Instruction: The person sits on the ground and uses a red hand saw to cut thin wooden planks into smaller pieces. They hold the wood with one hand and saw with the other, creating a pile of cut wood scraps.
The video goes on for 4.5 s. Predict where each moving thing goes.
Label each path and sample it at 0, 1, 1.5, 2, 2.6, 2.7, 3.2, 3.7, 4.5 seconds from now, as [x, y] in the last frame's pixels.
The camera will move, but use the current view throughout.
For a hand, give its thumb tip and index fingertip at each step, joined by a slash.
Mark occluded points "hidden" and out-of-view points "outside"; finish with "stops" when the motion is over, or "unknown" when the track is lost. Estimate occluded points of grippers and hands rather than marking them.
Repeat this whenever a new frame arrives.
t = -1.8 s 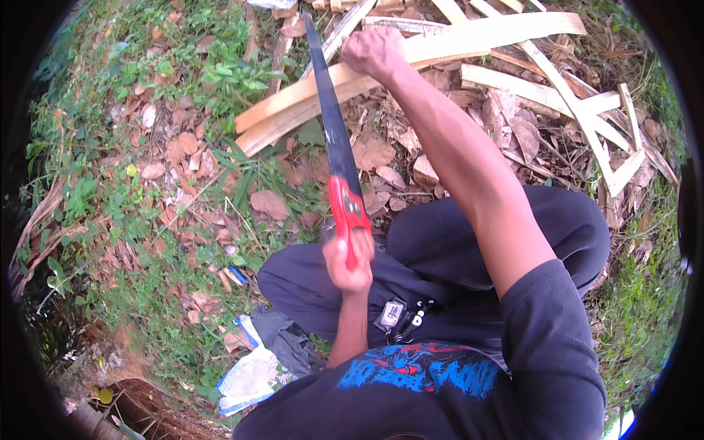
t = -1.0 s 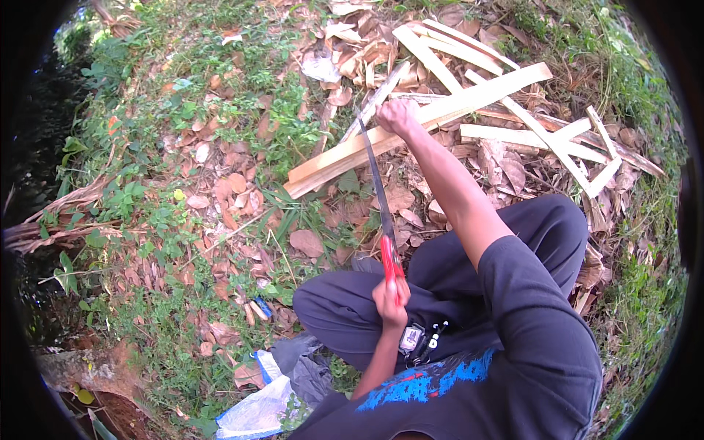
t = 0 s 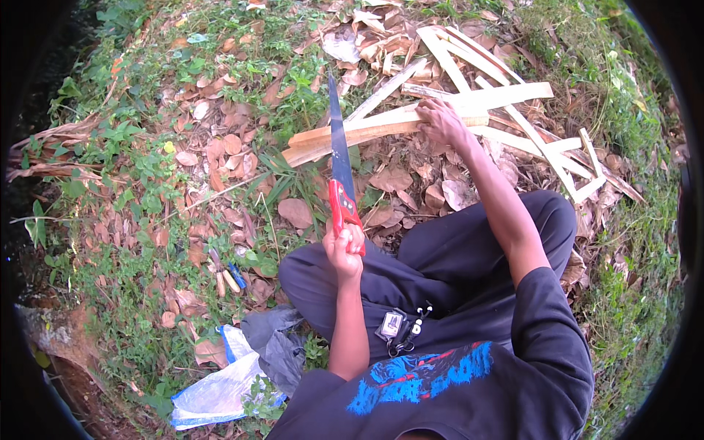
hand saw with red handle: [341, 167] [370, 146] [376, 140] [379, 138] [379, 151] [379, 151] [380, 157] [376, 123] [378, 143]
left hand: [342, 232]/[348, 241] [365, 209]/[375, 219] [373, 204]/[380, 213] [375, 199]/[382, 209] [380, 218]/[386, 227] [378, 218]/[384, 227] [382, 226]/[387, 234] [376, 186]/[383, 195] [370, 205]/[378, 216]
right hand: [423, 125]/[421, 112] [393, 99]/[409, 112] [394, 96]/[408, 111] stops

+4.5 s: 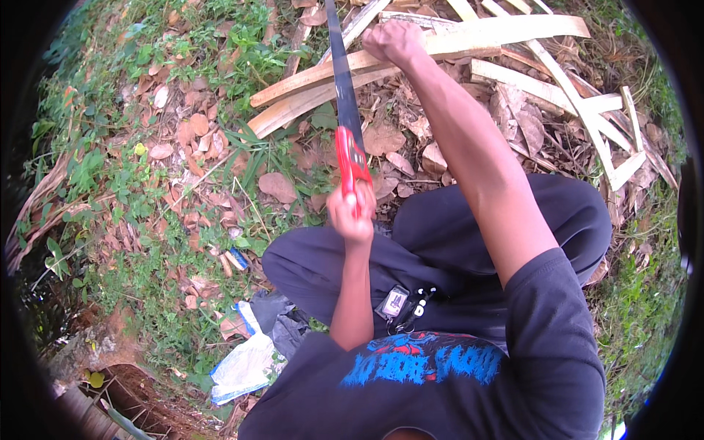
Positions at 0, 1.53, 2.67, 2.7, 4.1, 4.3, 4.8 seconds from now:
hand saw with red handle: [347, 108] [332, 74] [352, 122] [348, 116] [336, 109] [335, 109] [341, 113]
left hand: [345, 194]/[358, 204] [321, 149]/[337, 162] [341, 213]/[353, 222] [337, 193]/[351, 205] [350, 188]/[352, 197] [352, 188]/[353, 199] [360, 192]/[362, 199]
right hand: [373, 37]/[383, 49] [362, 43]/[366, 48] [372, 31]/[377, 36] [369, 34]/[374, 39] [363, 33]/[386, 39] stops

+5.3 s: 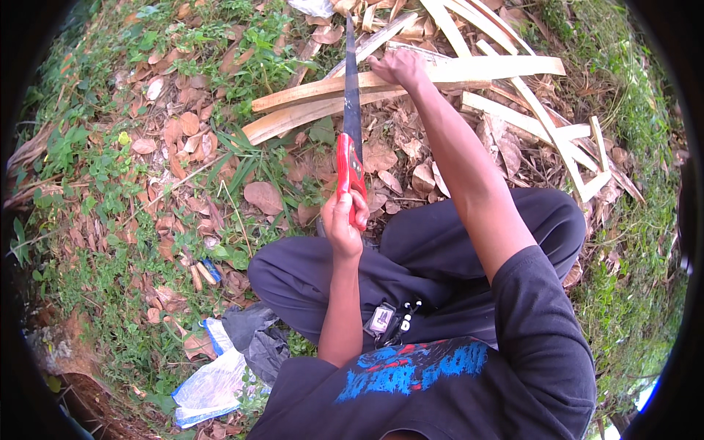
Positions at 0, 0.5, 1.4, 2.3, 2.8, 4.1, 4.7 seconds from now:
hand saw with red handle: [352, 122] [356, 134] [347, 66] [353, 98] [356, 129] [353, 121] [349, 131]
left hand: [343, 196]/[358, 208] [348, 212]/[358, 226] [342, 138]/[352, 155] [348, 169]/[355, 185] [352, 185]/[358, 203] [353, 202]/[358, 210] [341, 221]/[346, 229]
right hand: [368, 58]/[392, 65] [373, 57]/[389, 73] [368, 63]/[384, 70] [374, 62]/[382, 69] [379, 62]/[384, 65] [367, 57]/[376, 63] [376, 74]/[387, 64]

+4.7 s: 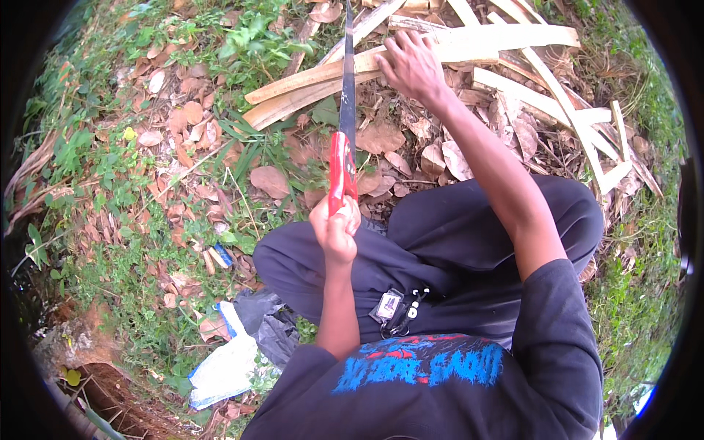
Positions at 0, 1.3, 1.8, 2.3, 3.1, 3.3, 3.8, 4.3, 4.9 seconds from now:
hand saw with red handle: [348, 115] [351, 111] [350, 104] [345, 57] [343, 67] [343, 67] [344, 74] [346, 113] [319, 164]
left hand: [342, 210]/[347, 219] [356, 195]/[365, 205] [360, 186]/[365, 200] [355, 135]/[362, 147] [342, 137]/[355, 151] [331, 133]/[348, 140] [350, 151]/[359, 164] [347, 195]/[355, 202] [319, 275]/[334, 277]
right hand: [378, 52]/[391, 41] [383, 38]/[397, 45] [385, 37]/[399, 45] [381, 39]/[393, 48] [375, 37]/[382, 41] [382, 32]/[389, 39] [372, 37]/[381, 44] [380, 29]/[399, 33] [377, 20]/[400, 27]

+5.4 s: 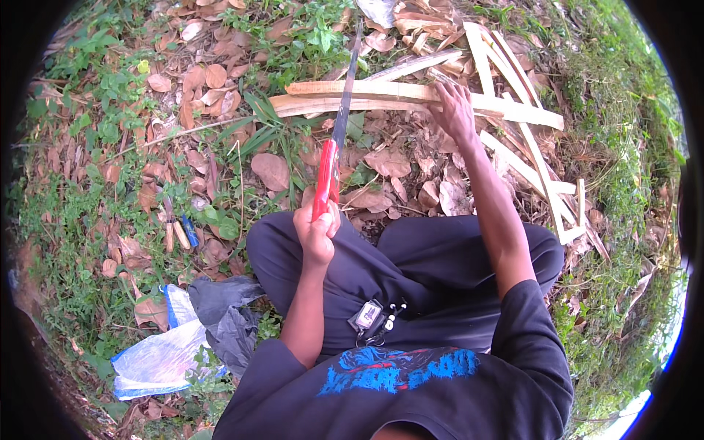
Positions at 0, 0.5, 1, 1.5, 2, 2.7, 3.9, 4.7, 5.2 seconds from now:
hand saw with red handle: [339, 130] [364, 121] [396, 110] [396, 118] [400, 124] [396, 133] [401, 107] [402, 79] [398, 92]
left hand: [325, 214]/[330, 222] [345, 206]/[348, 215] [376, 184]/[380, 192] [384, 193]/[388, 200] [392, 185]/[391, 201] [384, 206]/[384, 218] [387, 172]/[389, 188] [387, 136]/[389, 152] [388, 151]/[388, 163]
right hand: [426, 106]/[435, 81] [426, 81]/[433, 83] [416, 77]/[427, 85] [420, 75]/[429, 86] [419, 75]/[428, 88] [421, 70]/[426, 83] [415, 73]/[415, 86] [411, 71]/[413, 83] [405, 70]/[409, 84]

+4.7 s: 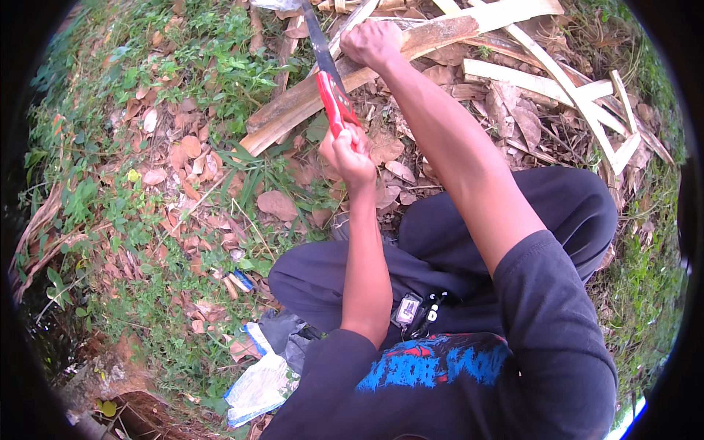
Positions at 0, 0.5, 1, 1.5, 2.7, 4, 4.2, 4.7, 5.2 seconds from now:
hand saw with red handle: [327, 66] [331, 83] [323, 66] [350, 116] [348, 123] [332, 79] [352, 146] [319, 71] [326, 69]
left hand: [345, 139]/[358, 152] [353, 155]/[363, 165] [337, 135]/[350, 145] [370, 200]/[378, 204] [357, 203]/[371, 212] [345, 146]/[357, 156] [374, 233]/[382, 237] [338, 131]/[349, 141] [341, 138]/[352, 146]

